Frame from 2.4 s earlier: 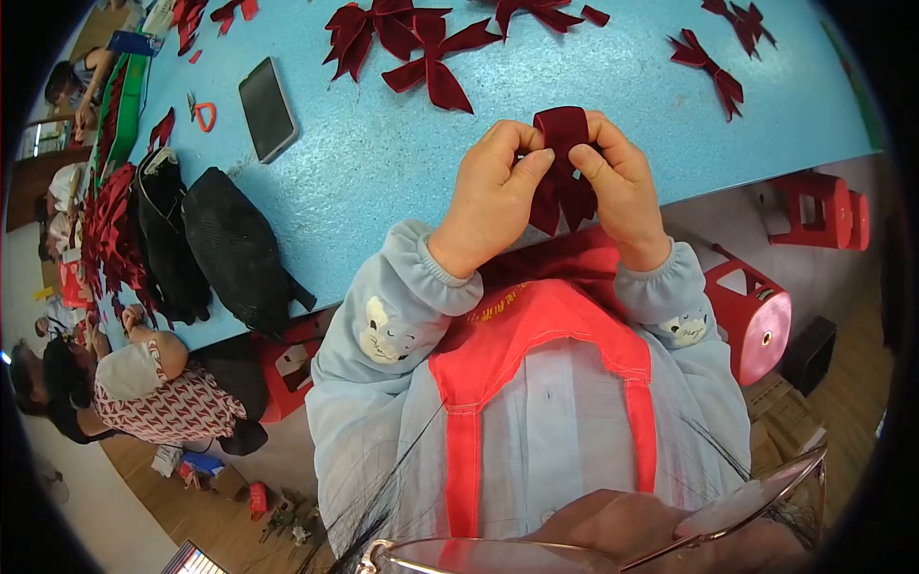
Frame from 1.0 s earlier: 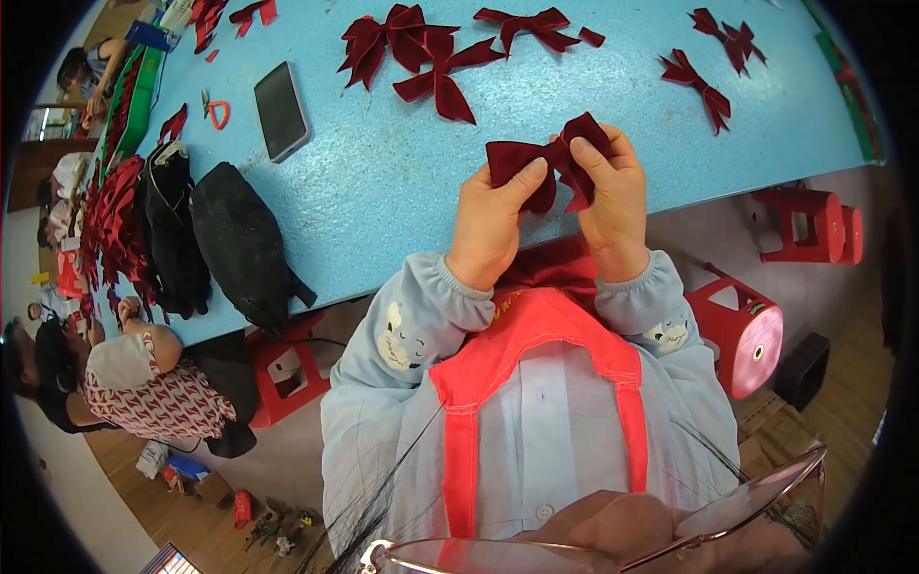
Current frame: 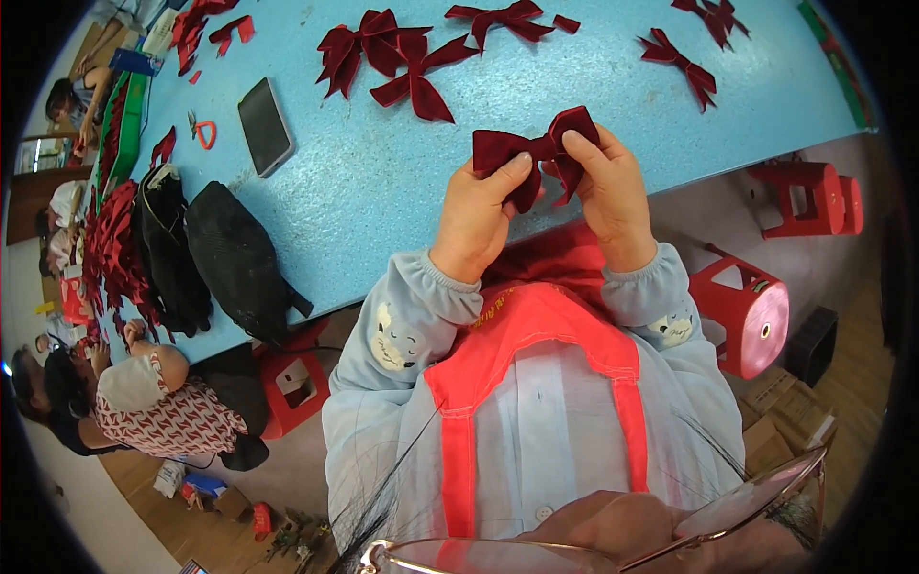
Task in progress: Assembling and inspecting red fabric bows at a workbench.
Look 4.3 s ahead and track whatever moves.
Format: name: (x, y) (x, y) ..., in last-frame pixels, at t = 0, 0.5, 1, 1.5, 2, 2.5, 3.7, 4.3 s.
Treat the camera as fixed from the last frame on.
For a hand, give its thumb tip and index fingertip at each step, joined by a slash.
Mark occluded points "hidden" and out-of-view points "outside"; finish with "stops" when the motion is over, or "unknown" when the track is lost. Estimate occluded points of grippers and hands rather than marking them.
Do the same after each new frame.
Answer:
left hand: (529, 157)/(530, 148) (543, 165)/(534, 148) (542, 174)/(533, 158) (541, 178)/(524, 161) (546, 173)/(525, 149) (547, 157)/(535, 153) (509, 159)/(507, 151) (495, 212)/(492, 197)
right hand: (574, 138)/(564, 124) (568, 139)/(562, 137) (569, 139)/(558, 141) (565, 144)/(559, 146) (581, 126)/(570, 120) (557, 158)/(551, 140) (573, 133)/(564, 114) (584, 181)/(587, 158)

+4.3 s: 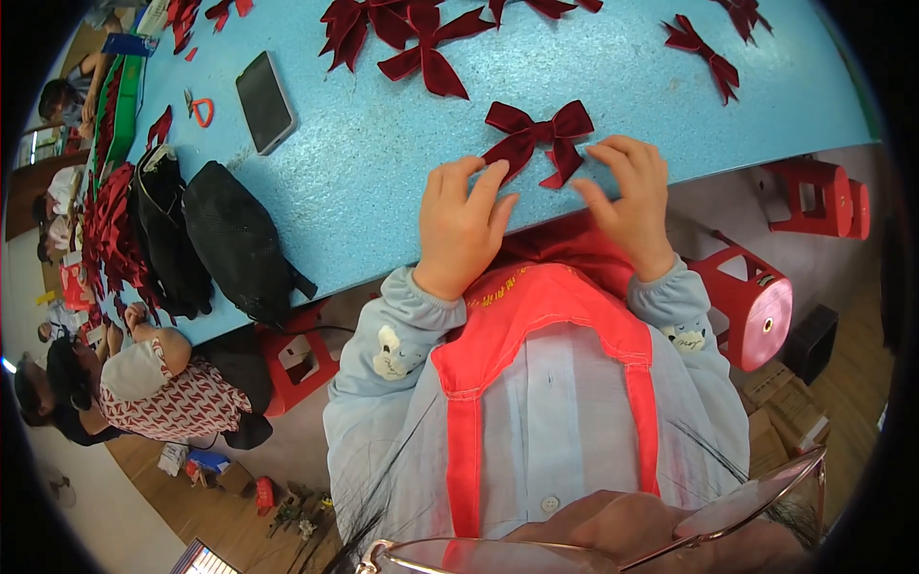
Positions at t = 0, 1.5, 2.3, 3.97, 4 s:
dark red velvet bow: (541, 132) (541, 132) (519, 134) (512, 123) (512, 124)
left hand: (508, 195)/(505, 179) (469, 207)/(467, 201) (465, 155)/(463, 138) (486, 151)/(476, 151) (486, 150)/(475, 150)
right hand: (602, 167)/(606, 144) (653, 151)/(658, 147) (655, 150)/(658, 147) (519, 137)/(508, 115) (518, 138)/(506, 117)

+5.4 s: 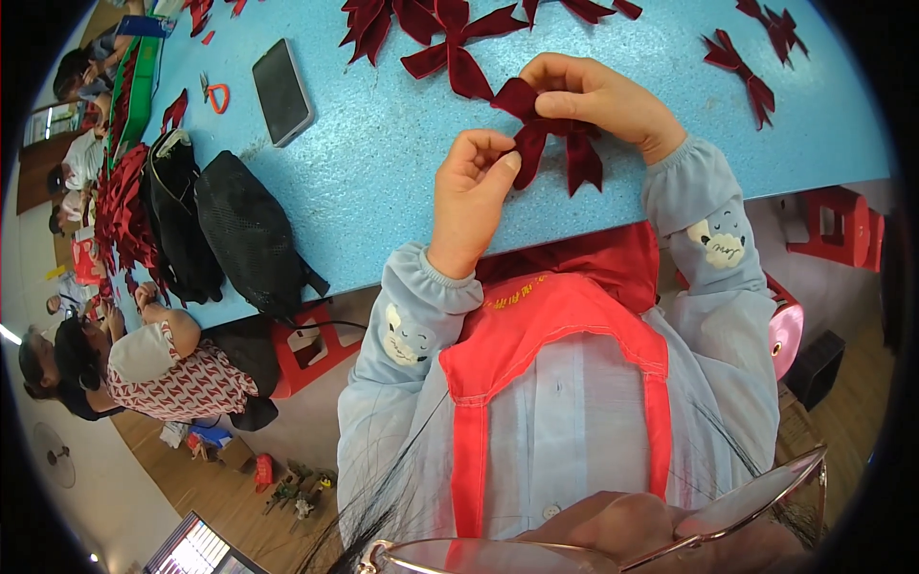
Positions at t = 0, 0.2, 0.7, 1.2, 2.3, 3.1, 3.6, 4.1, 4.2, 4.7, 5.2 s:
dark red velvet bow: (551, 125) (566, 139) (570, 137) (586, 133) (596, 143) (594, 152) (590, 160) (596, 167) (599, 171) (596, 161) (622, 165)
left hand: (517, 159)/(511, 142) (512, 208)/(511, 196) (555, 174)/(561, 159) (595, 149)/(584, 134) (601, 149)/(598, 137) (593, 152)/(583, 139) (582, 133)/(593, 134) (591, 145)/(602, 145) (596, 154)/(602, 149) (597, 175)/(592, 155) (617, 182)/(612, 164)
right hand: (548, 113)/(530, 98) (584, 95)/(569, 79) (612, 133)/(601, 110) (622, 129)/(616, 110) (618, 135)/(608, 126) (613, 143)/(604, 136) (616, 148)/(602, 145) (607, 155)/(596, 146) (604, 159)/(594, 147) (609, 149)/(603, 144) (631, 155)/(637, 148)

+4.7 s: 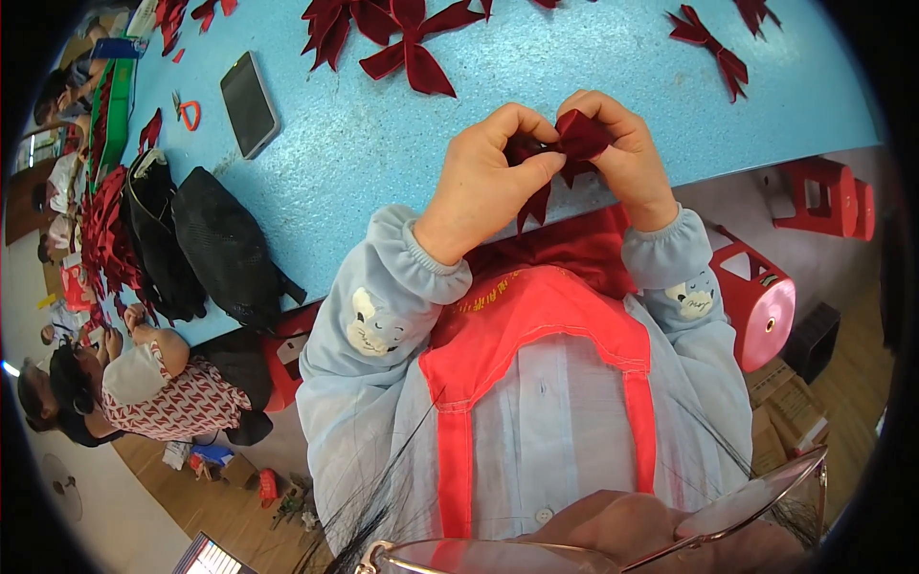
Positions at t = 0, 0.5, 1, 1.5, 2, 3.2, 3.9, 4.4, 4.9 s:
dark red velvet bow: (560, 146) (587, 147) (603, 145) (605, 150) (603, 147) (599, 143) (578, 142) (564, 154) (556, 142)
left hand: (561, 160)/(556, 140) (583, 165)/(576, 147) (597, 167)/(588, 149) (598, 173)/(588, 156) (596, 167)/(584, 155) (592, 158)/(581, 146) (582, 157)/(575, 124) (560, 154)/(549, 128) (553, 126)/(546, 107)
right hand: (572, 133)/(567, 128) (597, 137)/(601, 129) (614, 131)/(619, 126) (612, 135)/(619, 129) (608, 137)/(614, 127) (607, 132)/(610, 127) (597, 112)/(593, 109) (575, 136)/(571, 136) (572, 149)/(564, 104)

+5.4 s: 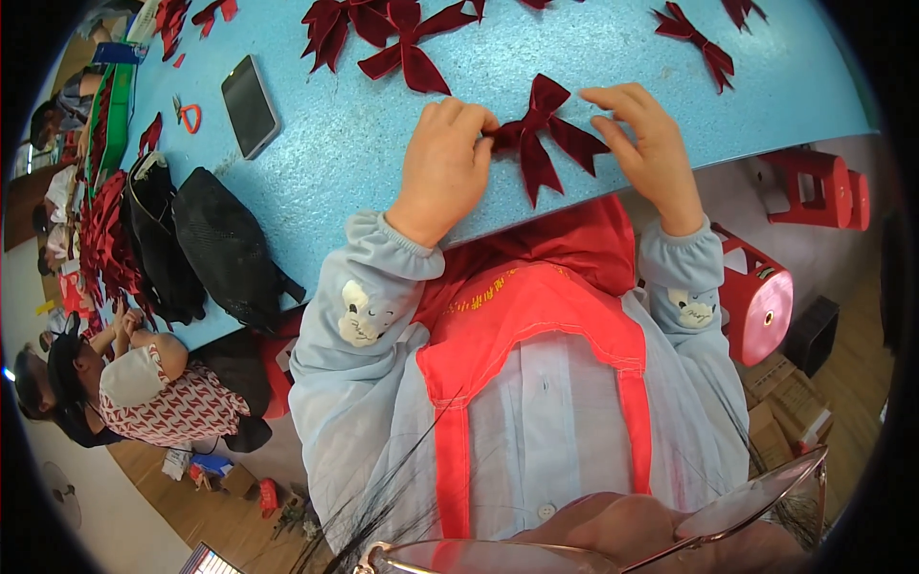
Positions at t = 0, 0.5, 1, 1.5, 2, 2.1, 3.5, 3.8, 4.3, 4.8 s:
dark red velvet bow: (534, 121) (545, 105) (543, 129) (531, 128) (539, 122) (541, 126) (542, 143) (553, 146) (538, 150) (531, 143)
left hand: (499, 142)/(492, 125) (509, 111)/(496, 98) (487, 133)/(479, 112) (476, 127)/(481, 113) (497, 128)/(500, 114) (500, 132)/(505, 119) (507, 144)/(509, 138) (504, 132)/(491, 114) (494, 176)/(487, 174) (502, 174)/(496, 169)
right hand: (603, 122)/(596, 92) (576, 78)/(578, 70) (584, 119)/(582, 96) (558, 147)/(548, 136) (554, 116)/(551, 103) (554, 106)/(551, 93) (548, 152)/(558, 130) (573, 101)/(575, 83) (580, 148)/(579, 128) (536, 150)/(550, 138)

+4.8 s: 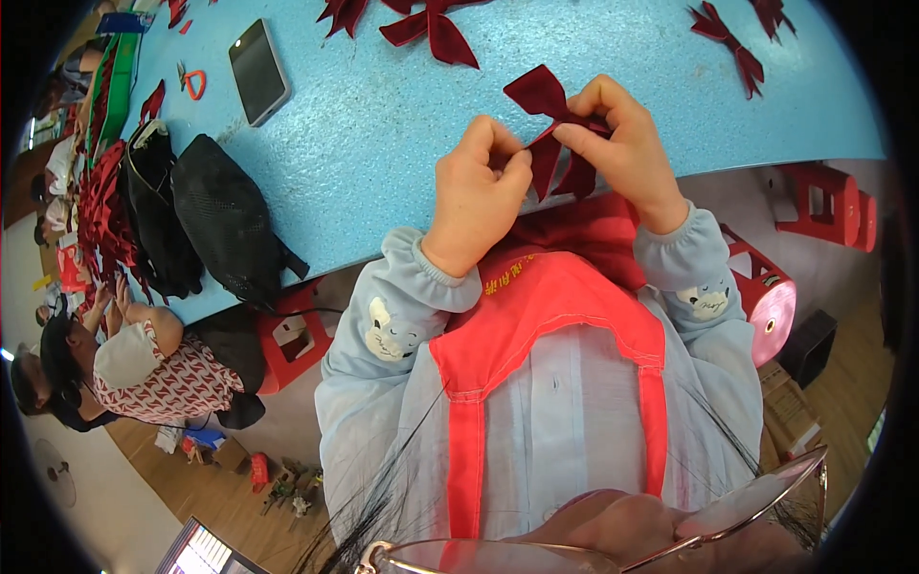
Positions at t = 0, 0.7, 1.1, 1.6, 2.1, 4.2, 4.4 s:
dark red velvet bow: (560, 125) (542, 132) (552, 117) (540, 120) (448, 169) (537, 134) (535, 125)
left hand: (527, 155)/(522, 149) (540, 149)/(539, 134) (545, 129)/(539, 118) (535, 147)/(529, 164) (432, 184)/(420, 195) (520, 118)/(523, 122) (511, 103)/(515, 108)
right hand: (566, 133)/(581, 122) (561, 118)/(558, 112) (561, 112)/(550, 106) (553, 105)/(540, 90) (580, 147)/(573, 131) (563, 106)/(554, 88) (563, 113)/(560, 104)

